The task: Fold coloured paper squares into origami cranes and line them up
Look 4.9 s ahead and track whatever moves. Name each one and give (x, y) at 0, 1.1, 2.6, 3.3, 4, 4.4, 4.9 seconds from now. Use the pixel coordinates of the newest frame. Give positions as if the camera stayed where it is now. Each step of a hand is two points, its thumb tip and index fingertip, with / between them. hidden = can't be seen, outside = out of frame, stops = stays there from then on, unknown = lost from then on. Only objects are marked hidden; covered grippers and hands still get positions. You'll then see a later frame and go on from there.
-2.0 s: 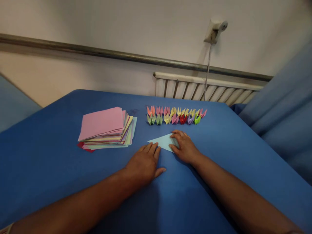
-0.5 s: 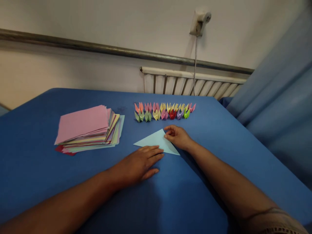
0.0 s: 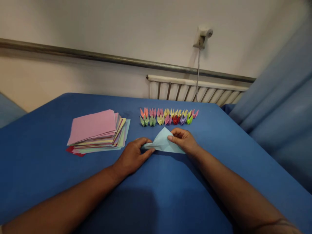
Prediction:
light blue paper square: (164, 141) (165, 147) (160, 140) (160, 139) (159, 138) (159, 137) (158, 140)
left hand: (154, 149)/(153, 145) (152, 161)/(161, 147) (160, 165)/(164, 147) (158, 161)/(163, 148) (146, 135)/(141, 129) (150, 138)/(154, 139) (151, 140)/(149, 139)
right hand: (169, 137)/(171, 139) (171, 145)/(170, 136) (168, 140)/(175, 132) (167, 142)/(171, 128) (171, 136)/(171, 131) (171, 136)/(173, 131) (168, 136)/(170, 137)

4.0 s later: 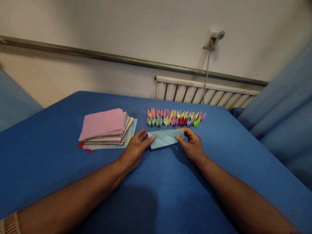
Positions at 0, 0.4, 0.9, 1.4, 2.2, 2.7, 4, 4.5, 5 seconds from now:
left hand: (153, 135)/(147, 128) (157, 138)/(161, 139) (158, 139)/(156, 138) (157, 139)/(153, 142) (156, 138)/(151, 143) (156, 140)/(150, 142) (166, 194)/(157, 158) (169, 180)/(167, 150) (168, 180)/(169, 152)
right hand: (177, 137)/(178, 132) (178, 137)/(180, 131) (175, 137)/(176, 137) (176, 137)/(176, 139) (177, 136)/(177, 140) (174, 138)/(177, 140) (164, 169)/(160, 152) (168, 167)/(165, 151) (168, 153)/(168, 138)

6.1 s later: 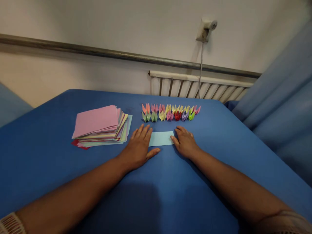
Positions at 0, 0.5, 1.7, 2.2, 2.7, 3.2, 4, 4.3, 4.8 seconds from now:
left hand: (160, 150)/(153, 131) (155, 147)/(159, 140) (154, 144)/(159, 132) (151, 143)/(157, 140) (151, 145)/(157, 137) (154, 145)/(154, 143) (162, 158)/(162, 138) (159, 150)/(157, 139) (154, 140)/(153, 131)
right hand: (172, 137)/(175, 130) (168, 141)/(172, 133) (168, 144)/(168, 143) (172, 135)/(170, 129) (176, 138)/(169, 135) (171, 141)/(169, 138) (160, 158)/(154, 143) (172, 137)/(170, 134) (166, 139)/(170, 131)

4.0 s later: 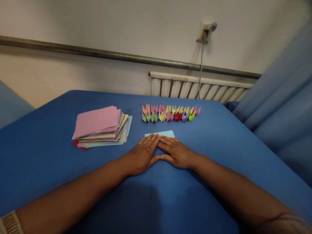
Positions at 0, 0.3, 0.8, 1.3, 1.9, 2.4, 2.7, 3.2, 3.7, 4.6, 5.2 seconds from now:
left hand: (161, 159)/(162, 140) (159, 152)/(157, 140) (154, 141)/(153, 132) (155, 142)/(154, 132) (153, 140)/(150, 125) (151, 134)/(149, 127) (151, 133)/(149, 129) (148, 129)/(147, 129) (159, 150)/(162, 133) (157, 161)/(154, 138) (159, 161)/(153, 137)
right hand: (160, 159)/(154, 144) (172, 138)/(170, 135) (166, 140)/(171, 132) (164, 142)/(169, 131) (165, 137)/(166, 125) (168, 127)/(169, 127) (168, 128)/(169, 130) (170, 128)/(170, 131) (168, 132)/(170, 137) (151, 155)/(159, 136) (151, 158)/(157, 137)

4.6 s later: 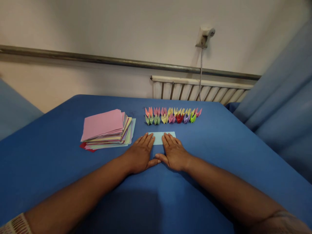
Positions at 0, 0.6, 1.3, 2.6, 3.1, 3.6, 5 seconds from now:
light blue paper square: (160, 138) (161, 137) (163, 137) (159, 131) (158, 131) (159, 135) (162, 135)
left hand: (160, 161)/(157, 139) (163, 161)/(156, 138) (158, 144)/(157, 139) (153, 132)/(152, 132) (151, 131)/(150, 132) (156, 137)/(153, 137) (157, 139)/(153, 139)
right hand: (155, 155)/(162, 137) (155, 159)/(160, 138) (173, 137)/(178, 131) (168, 131)/(166, 131) (167, 136)/(165, 133) (162, 139)/(162, 136) (162, 140)/(162, 134)

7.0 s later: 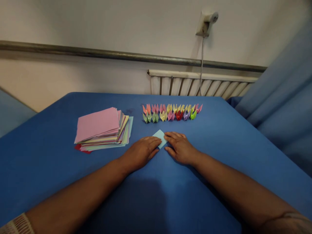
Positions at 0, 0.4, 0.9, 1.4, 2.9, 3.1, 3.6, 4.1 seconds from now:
light blue paper square: (160, 138) (161, 139) (160, 142) (158, 142) (159, 142) (161, 142) (160, 144) (164, 152)
left hand: (159, 151)/(163, 144) (157, 145)/(160, 144) (155, 149)/(155, 149) (154, 144)/(151, 147) (155, 147)/(159, 148) (155, 150)/(161, 147) (156, 149)/(161, 148) (158, 155)/(162, 154)
right hand: (166, 148)/(163, 137) (166, 146)/(164, 138) (165, 149)/(164, 148) (166, 149)/(162, 144) (162, 138)/(161, 137) (168, 142)/(167, 139) (164, 140)/(165, 140) (174, 156)/(167, 153)

